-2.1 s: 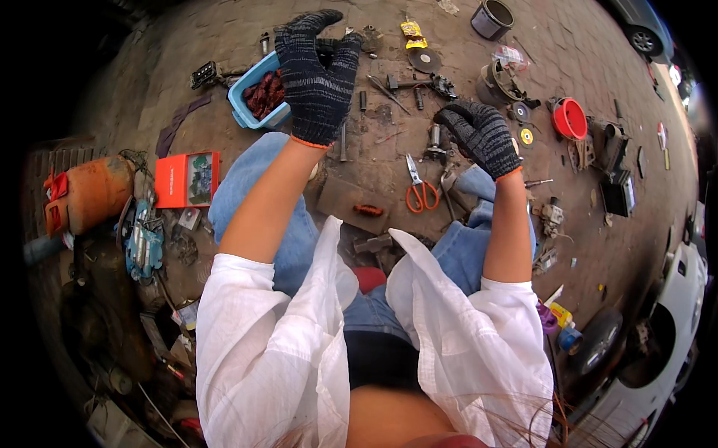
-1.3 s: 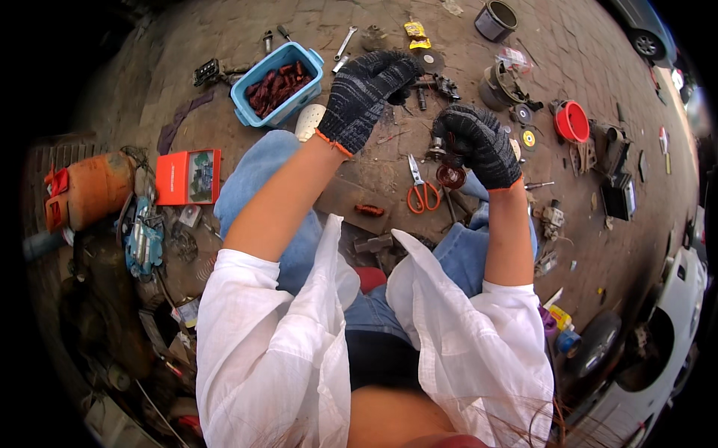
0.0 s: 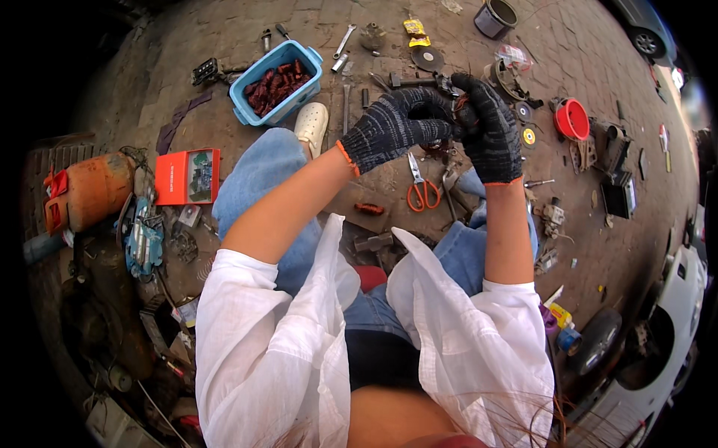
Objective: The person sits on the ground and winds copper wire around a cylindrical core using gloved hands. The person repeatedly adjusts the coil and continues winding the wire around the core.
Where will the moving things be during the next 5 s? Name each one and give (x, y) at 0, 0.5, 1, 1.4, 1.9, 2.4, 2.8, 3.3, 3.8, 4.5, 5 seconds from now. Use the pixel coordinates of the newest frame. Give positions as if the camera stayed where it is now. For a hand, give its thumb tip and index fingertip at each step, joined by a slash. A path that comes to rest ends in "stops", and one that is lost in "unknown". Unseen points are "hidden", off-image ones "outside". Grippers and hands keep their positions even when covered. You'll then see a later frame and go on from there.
coiled copper wire bundle: (440, 143) (412, 140) (406, 133) (407, 131) (407, 133) (406, 133) (406, 133) (406, 135) (407, 136) (392, 102) (398, 114)
left hand: (448, 133)/(453, 117) (438, 123)/(441, 113) (434, 112)/(437, 101) (430, 108)/(434, 93) (432, 111)/(434, 99) (436, 123)/(435, 108) (430, 109)/(429, 101) (423, 132)/(421, 121) (436, 115)/(433, 111) (388, 61)/(408, 69) (406, 69)/(426, 79)
right hand: (468, 100)/(461, 79) (505, 94)/(494, 80) (503, 92)/(494, 86) (498, 91)/(493, 85) (493, 95)/(488, 87) (483, 95)/(480, 88) (475, 98)/(471, 88) (474, 95)/(470, 76) (445, 106)/(439, 96) (554, 104)/(546, 90) (454, 105)/(460, 92)

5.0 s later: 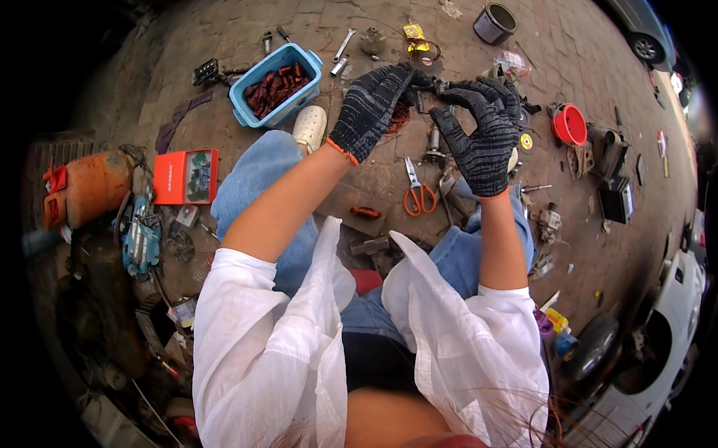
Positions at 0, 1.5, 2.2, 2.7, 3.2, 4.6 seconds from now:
coiled copper wire bundle: (395, 118) (465, 77) (414, 133) (460, 71) hidden (405, 108)
left hand: (403, 73)/(423, 83) (433, 120)/(435, 110) (428, 96)/(437, 119) (416, 107)/(426, 101) (424, 124)/(425, 109) (399, 72)/(413, 76)
right hand: (450, 108)/(457, 96) (450, 107)/(451, 97) (445, 109)/(447, 98) (447, 107)/(452, 96) (440, 115)/(441, 101) (480, 100)/(470, 93)

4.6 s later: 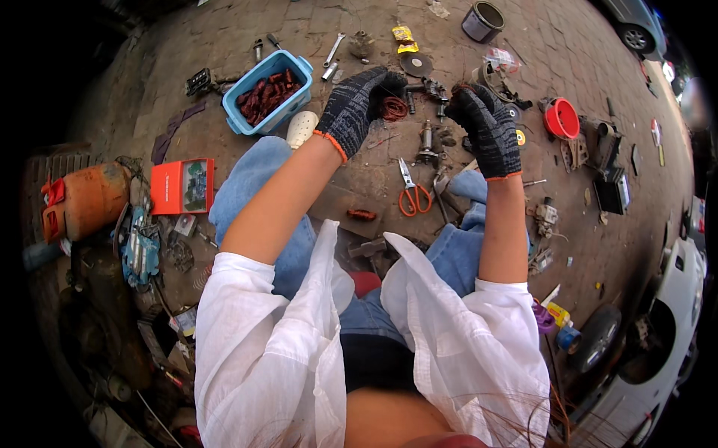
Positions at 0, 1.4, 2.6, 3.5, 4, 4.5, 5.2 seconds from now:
coiled copper wire bundle: (394, 109) (432, 149) (434, 82) (443, 161) (444, 148) (441, 165) (439, 164)
left hand: (387, 74)/(400, 78) (305, 40)/(277, 35) (412, 91)/(413, 84) (417, 100)/(420, 85) (413, 97)/(413, 83) (414, 88)/(422, 72) (419, 100)/(422, 87)
right hand: (467, 97)/(458, 91) (458, 95)/(445, 92) (445, 98)/(454, 87) (443, 105)/(434, 104) (437, 102)/(437, 94) (443, 103)/(433, 105) (437, 111)/(430, 115)

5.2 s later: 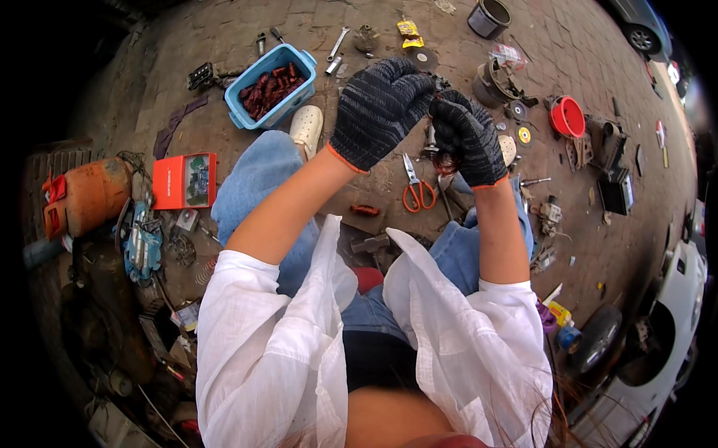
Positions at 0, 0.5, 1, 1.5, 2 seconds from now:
coiled copper wire bundle: (444, 162) (450, 162) (449, 167) (451, 176) (451, 164)
left hand: (425, 96)/(428, 83) (408, 76)/(418, 59) (400, 66)/(409, 45) (417, 100)/(432, 85) (426, 102)/(431, 87)
right hand: (443, 108)/(436, 112) (451, 108)/(443, 107) (449, 101)/(442, 112) (447, 111)/(444, 127) (442, 128)/(435, 110)

